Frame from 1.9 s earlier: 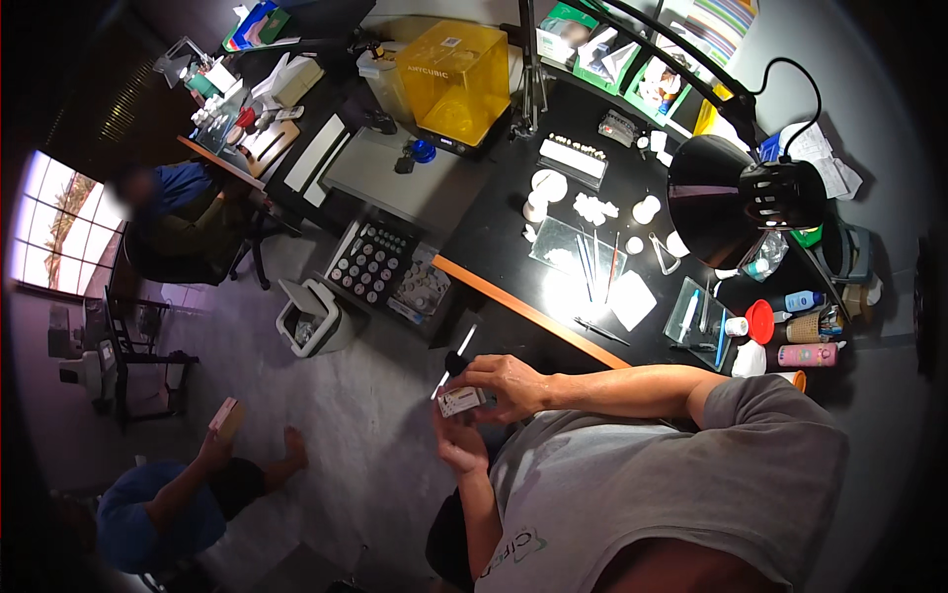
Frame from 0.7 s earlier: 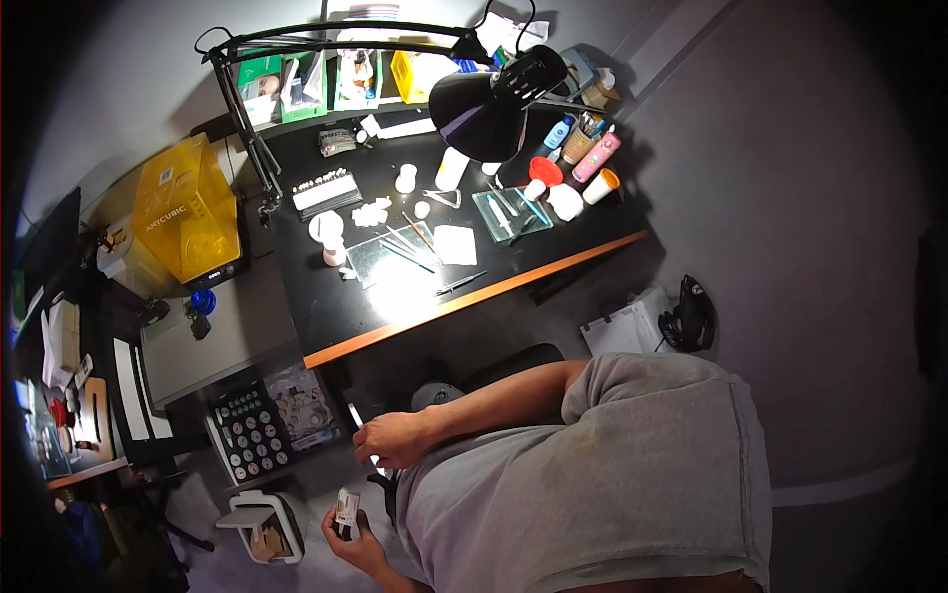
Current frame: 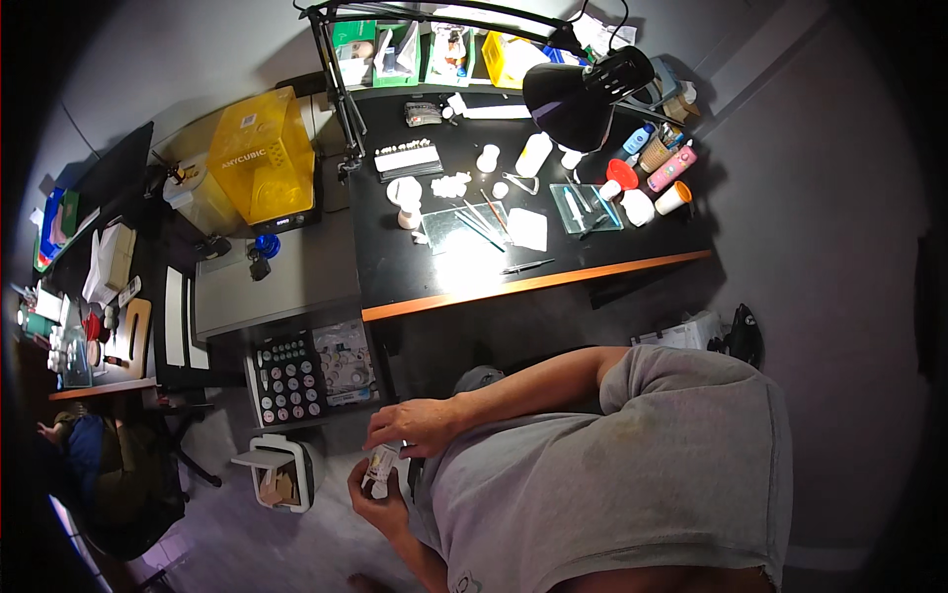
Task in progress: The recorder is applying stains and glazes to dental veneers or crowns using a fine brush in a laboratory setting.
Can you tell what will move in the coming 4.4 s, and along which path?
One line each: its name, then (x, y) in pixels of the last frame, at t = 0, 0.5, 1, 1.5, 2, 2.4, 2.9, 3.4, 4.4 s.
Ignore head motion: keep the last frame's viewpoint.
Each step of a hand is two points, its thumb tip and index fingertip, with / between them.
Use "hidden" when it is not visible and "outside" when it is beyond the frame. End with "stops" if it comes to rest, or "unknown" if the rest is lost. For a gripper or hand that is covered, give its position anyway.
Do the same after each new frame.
small white carton: (381, 467) (357, 463) (348, 313) (369, 281) (296, 289) stops
left hand: (390, 470)/(363, 463) (376, 463)/(356, 453) (358, 448)/(346, 436) (363, 432)/(351, 418) (369, 419)/(357, 404) (429, 409)/(414, 402) (506, 397)/(487, 394) (488, 386)/(472, 382) (301, 272)/(300, 270)
right hand: (403, 454)/(368, 448) (390, 454)/(363, 444) (388, 320)/(380, 290) (403, 295)/(403, 254) (570, 203)/(570, 199) (596, 150)/(598, 142) (591, 147)/(593, 134) (607, 176)/(604, 173) (454, 292)/(468, 216)

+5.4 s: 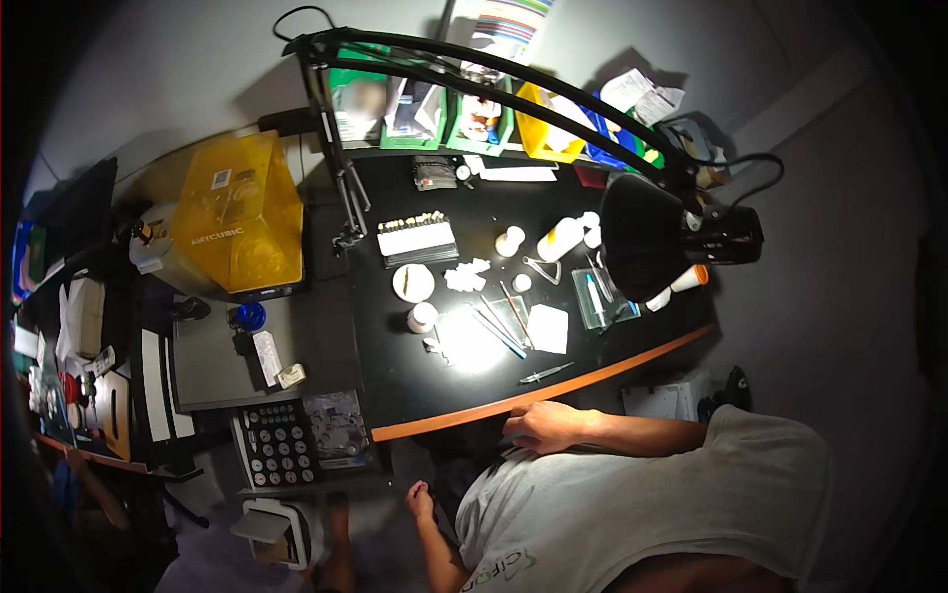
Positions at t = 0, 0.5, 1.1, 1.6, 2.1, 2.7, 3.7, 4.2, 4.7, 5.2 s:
long white and pink box: (268, 357) (268, 357) (268, 357) (270, 355) (276, 351) (276, 351) (258, 348) (301, 394) (380, 426) (381, 430)
gray drawer of small jars: (305, 439) (299, 433) (292, 413) stops
left hand: (420, 482)/(418, 478) (285, 400)/(284, 406) (269, 375)/(265, 378) (273, 366)/(265, 373) (276, 373)/(265, 372) (277, 376)/(250, 354) (255, 372)/(249, 362) (278, 420)/(275, 399) (337, 470)/(327, 429) (332, 474)/(324, 430)
right hand: (517, 445)/(507, 433) (523, 440)/(514, 428) (529, 441)/(523, 432) (530, 441)/(523, 433) (530, 441)/(523, 433) (528, 445)/(521, 436) (525, 447)/(518, 437) (431, 415)/(421, 396) (393, 409)/(369, 364) (394, 412)/(371, 366)

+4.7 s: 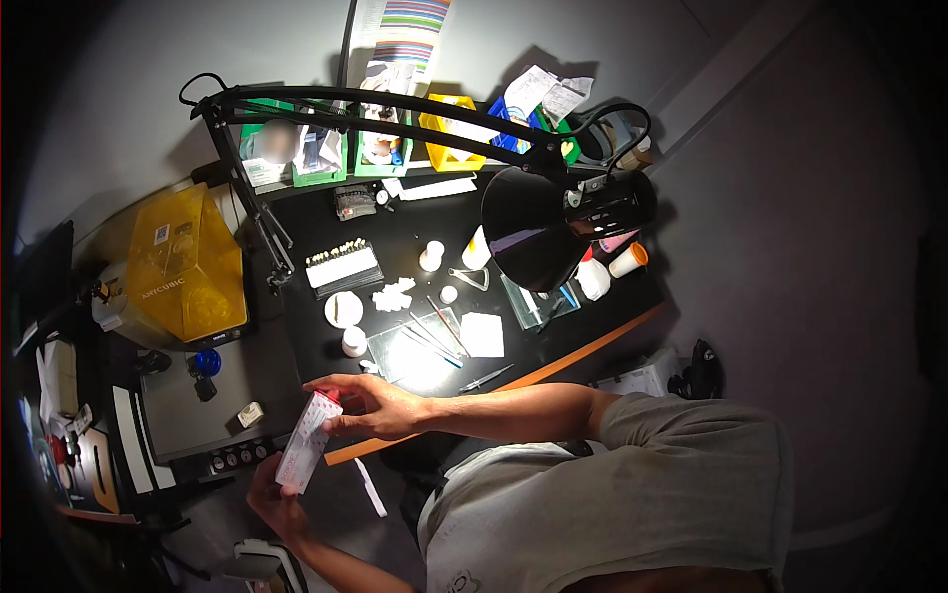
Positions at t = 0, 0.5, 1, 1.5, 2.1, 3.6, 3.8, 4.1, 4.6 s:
long white and pink box: (308, 442) (306, 444) (301, 447) (255, 422) (247, 390) (250, 370) stops
left hand: (286, 491)/(279, 457) (280, 494)/(276, 457) (271, 497)/(271, 461) (303, 524)/(297, 517) outside outside outside outside outside
right hand: (324, 427)/(301, 389) (325, 429)/(304, 390) (320, 435)/(302, 398) (282, 426)/(289, 406) (263, 395)/(262, 388) unknown

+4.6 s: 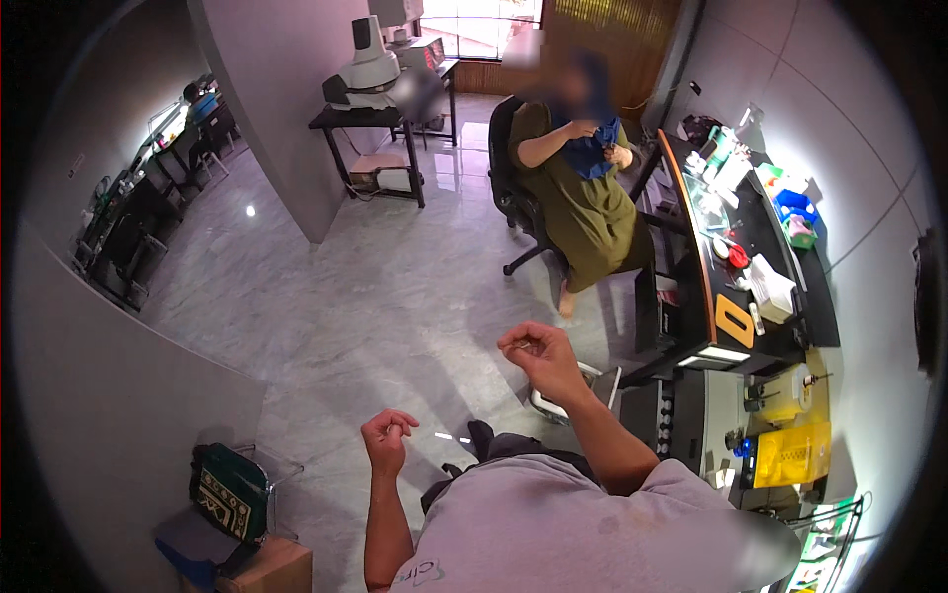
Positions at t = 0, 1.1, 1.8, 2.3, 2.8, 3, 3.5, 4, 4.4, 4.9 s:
left hand: (395, 429)/(402, 433) (356, 429)/(363, 429) (333, 421)/(341, 421) (325, 369)/(332, 370) (307, 273)/(311, 269) (298, 273)/(300, 275) (313, 250)/(317, 246) (334, 207)/(338, 205) (329, 149)/(336, 147) (340, 123)/(344, 123)
right hand: (503, 350)/(498, 344) (437, 427)/(435, 419) (409, 395)/(402, 403) (384, 324)/(379, 333) (350, 231)/(347, 237) (341, 223)/(340, 235) (360, 211)/(360, 222) (372, 165)/(371, 176) (371, 124)/(372, 130) (405, 76)/(406, 76)

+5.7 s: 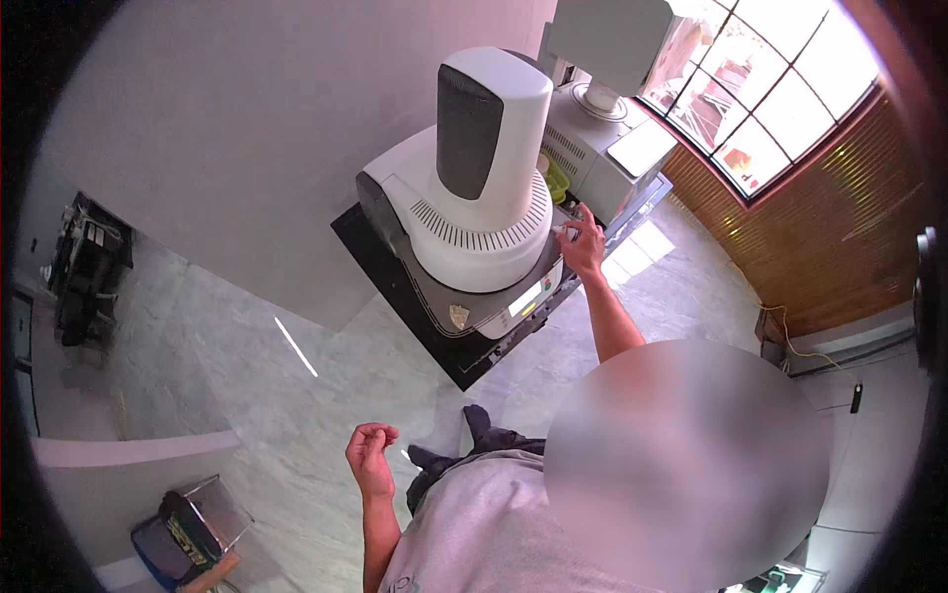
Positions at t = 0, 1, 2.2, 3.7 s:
small white dental crown: (567, 233) (521, 316) outside outside
left hand: (376, 431)/(379, 429) (403, 445)/(407, 442) outside outside
right hand: (556, 234)/(579, 200) (520, 321)/(528, 269) outside outside

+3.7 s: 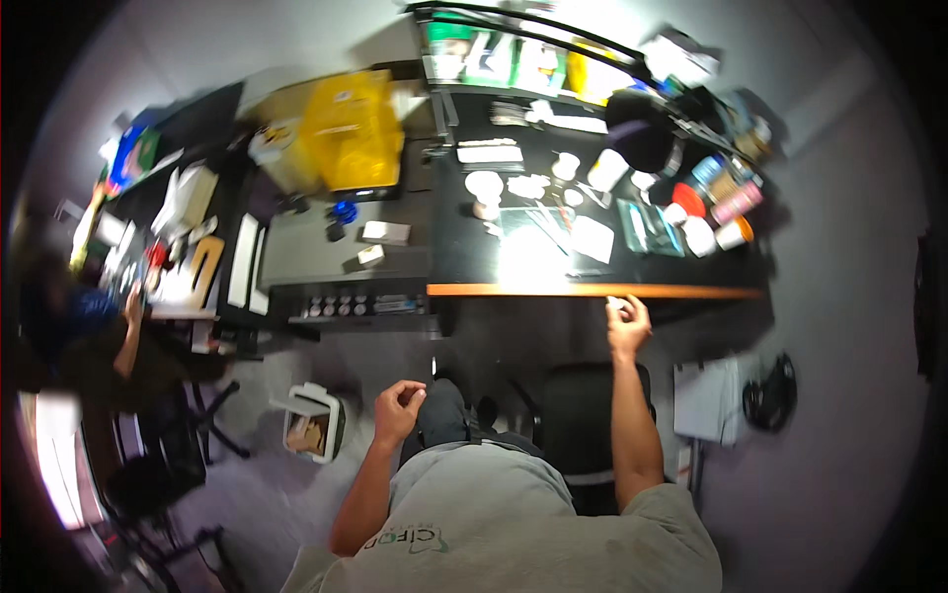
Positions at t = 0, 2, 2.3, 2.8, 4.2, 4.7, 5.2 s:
long white and pink box: (385, 233) (375, 222) (376, 214) (390, 209) (381, 237) (363, 248) (368, 250)
small white dental crown: (616, 304) (628, 288) (627, 285) (625, 284) hidden hidden hidden
left hand: (419, 391)/(420, 387) (369, 239)/(359, 231) (367, 230)/(363, 228) (376, 223)/(374, 223) (335, 260)/(368, 258) (313, 272)/(358, 276) (308, 256)/(356, 270)
right hand: (607, 304)/(625, 295) (619, 296)/(643, 285) (619, 295)/(642, 285) (617, 293)/(639, 283) (393, 212)/(390, 212) (373, 220)/(371, 223) (375, 215)/(378, 226)

